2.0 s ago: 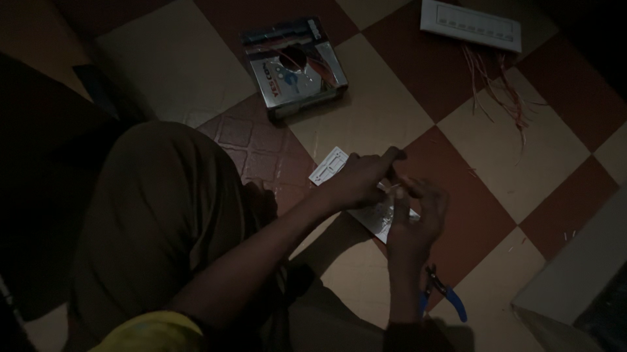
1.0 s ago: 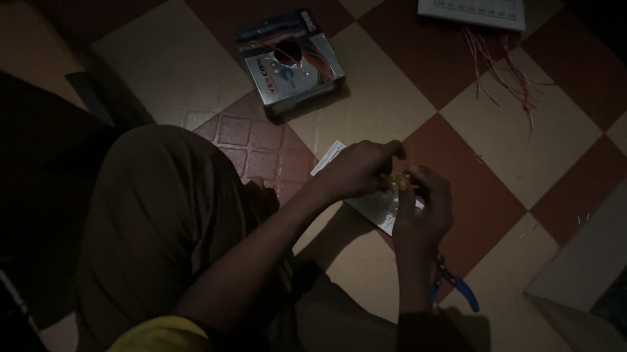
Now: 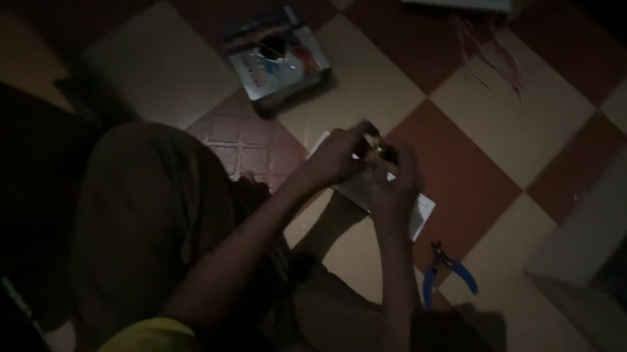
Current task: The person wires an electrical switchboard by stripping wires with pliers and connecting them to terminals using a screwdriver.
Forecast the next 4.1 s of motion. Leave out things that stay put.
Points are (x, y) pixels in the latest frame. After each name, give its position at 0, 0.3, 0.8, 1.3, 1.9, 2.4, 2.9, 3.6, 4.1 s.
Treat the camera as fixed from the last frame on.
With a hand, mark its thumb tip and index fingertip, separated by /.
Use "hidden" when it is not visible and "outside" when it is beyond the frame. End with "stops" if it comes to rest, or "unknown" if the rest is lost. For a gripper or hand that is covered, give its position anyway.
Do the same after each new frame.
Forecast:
yellow screwdriver: (377, 152) (375, 151) (379, 150) (380, 154) (390, 153) (392, 156) (391, 152) (380, 155) (371, 154)
white switchboard: (368, 186) (387, 191) (395, 195) (385, 189) (399, 196) (433, 206) (405, 203) (359, 190) (355, 190)
left hand: (368, 161)/(374, 135) (371, 156)/(375, 138) (374, 155)/(375, 141) (368, 161)/(371, 157) (378, 166)/(386, 151) (383, 154)/(388, 140) (377, 159)/(387, 122) (374, 162)/(375, 128) (374, 161)/(377, 127)
right hand: (378, 161)/(385, 140) (370, 156)/(376, 140) (376, 156)/(383, 140) (374, 159)/(380, 146) (382, 153)/(391, 145) (386, 157)/(397, 149) (387, 153)/(393, 146) (377, 168)/(391, 144) (376, 160)/(385, 151)

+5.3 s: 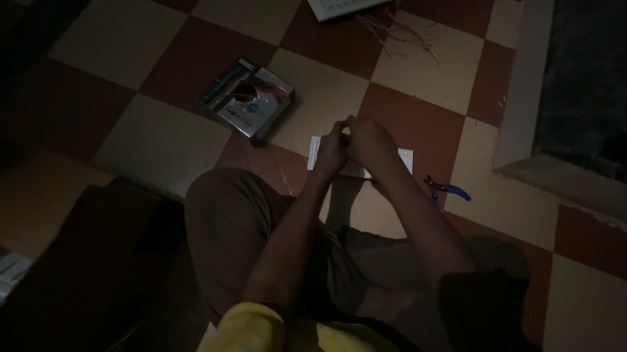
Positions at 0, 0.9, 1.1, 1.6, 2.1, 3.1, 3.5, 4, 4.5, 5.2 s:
left hand: (347, 143)/(350, 119) (348, 147)/(346, 125) (350, 145)/(347, 125) (339, 116)/(340, 98) (339, 139)/(348, 139) (344, 154)/(343, 154) (346, 158)/(340, 155) (344, 156)/(340, 153) (345, 154)/(343, 152) (338, 153)/(337, 152)
right hand: (349, 143)/(350, 126) (348, 137)/(356, 122) (350, 134)/(348, 127) (356, 142)/(360, 129) (367, 144)/(360, 133) (349, 141)/(352, 130) (347, 138)/(354, 134) (344, 145)/(342, 132) (348, 151)/(339, 139) (345, 144)/(346, 138)

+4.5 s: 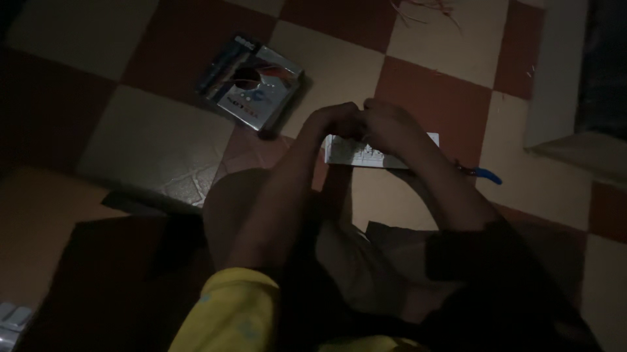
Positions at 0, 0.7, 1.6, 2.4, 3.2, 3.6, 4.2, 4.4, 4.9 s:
yellow screwdriver: (362, 132) (361, 132) (358, 133) (356, 127) (362, 125) (362, 135) (401, 205) stops
blue-handled pliers: (476, 173) (476, 173) (476, 173) (476, 173) (476, 173) (476, 173) (476, 173) (473, 180) (507, 164)
red wire: hidden hidden hidden hidden (263, 72) (263, 72) (263, 72) (263, 62) (328, 139)
left hand: (360, 138)/(358, 135) (353, 137)/(352, 135) (354, 139)/(346, 137) (349, 133)/(354, 133) (355, 134)/(354, 132) (319, 69)/(319, 61) (238, 83)/(238, 78) (233, 70)/(234, 59) (406, 156)/(414, 150)
right hand: (370, 138)/(359, 123) (366, 130)/(367, 122) (358, 133)/(370, 115) (354, 126)/(368, 114) (361, 124)/(371, 119) (370, 140)/(369, 125) (450, 185)/(459, 177) (452, 184)/(476, 175) (484, 157)/(496, 149)

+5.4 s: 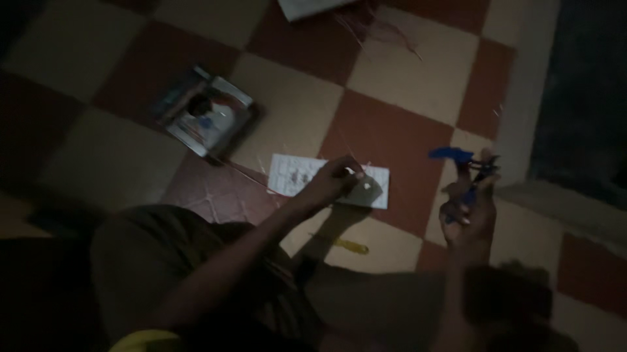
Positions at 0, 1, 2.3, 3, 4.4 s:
blue-handled pliers: (468, 176) (365, 178) (369, 192) (397, 198) (443, 207)
red wire: (265, 186) (275, 181) (273, 186) (275, 183) (278, 183)
right hand: (488, 179)/(474, 169) (368, 192)/(364, 180) (365, 199)/(365, 187) (391, 186)/(399, 184) (369, 180)/(358, 192)

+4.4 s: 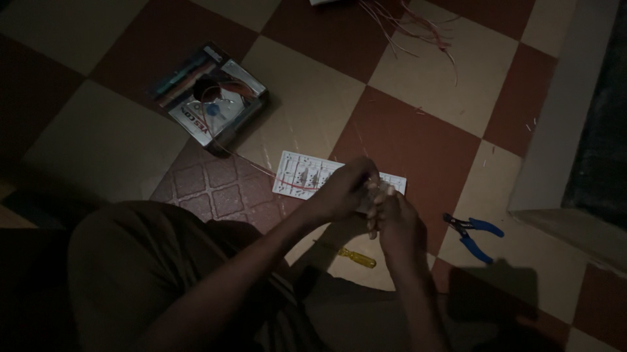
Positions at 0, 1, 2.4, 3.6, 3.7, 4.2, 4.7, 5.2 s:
yellow screwdriver: (350, 255) (350, 255) (350, 255) (350, 255) (350, 255) (352, 254) (439, 208) (434, 197)
red wire: (286, 184) (287, 184) (291, 167) (299, 180) (297, 183) (286, 196) (286, 181) (287, 183)
left hand: (370, 187)/(371, 181) (371, 180)/(371, 179) (384, 156)/(384, 153) (398, 164)/(397, 167) (393, 168)/(393, 167) (365, 191)/(368, 185) (373, 195)/(373, 192) (370, 193)/(373, 191)
right hand: (388, 192)/(374, 202) (394, 184)/(377, 195) (405, 168)/(400, 164) (410, 168)/(414, 167) (407, 172)/(415, 169) (361, 268)/(367, 254) (458, 220)/(461, 210) (454, 201)/(473, 194)

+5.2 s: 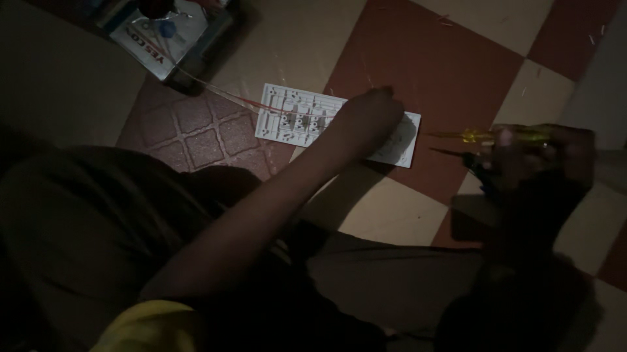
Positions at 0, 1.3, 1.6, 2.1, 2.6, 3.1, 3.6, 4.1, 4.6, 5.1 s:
yellow screwdriver: (490, 137) (414, 133) (410, 132) (405, 135) (400, 137) (407, 138) (406, 144) (403, 157) (405, 144) (409, 145)
white switchboard: (337, 125) (337, 125) (337, 125) (337, 125) (337, 125) (338, 127) (339, 127) (341, 111) (343, 109) (341, 105)
red wire: (279, 110) (275, 123) (275, 122) (272, 123) (270, 121) (269, 122) (267, 125) stops
left hand: (385, 122)/(389, 119) (385, 128)/(398, 122) (388, 127)/(397, 129) (389, 128)/(400, 122) (389, 129)/(397, 127) (383, 135)/(388, 106) (373, 130)/(372, 94) (374, 102)/(372, 86) (386, 120)/(375, 86) (391, 112)/(381, 81)
right hand: (504, 137)/(531, 126) (437, 132)/(445, 120) (429, 128)/(445, 111) (418, 132)/(437, 91) (414, 134)/(433, 86) (414, 130)/(438, 81) (405, 143)/(418, 123) (406, 156)/(399, 155) (399, 152)/(414, 157) (401, 147)/(409, 147)

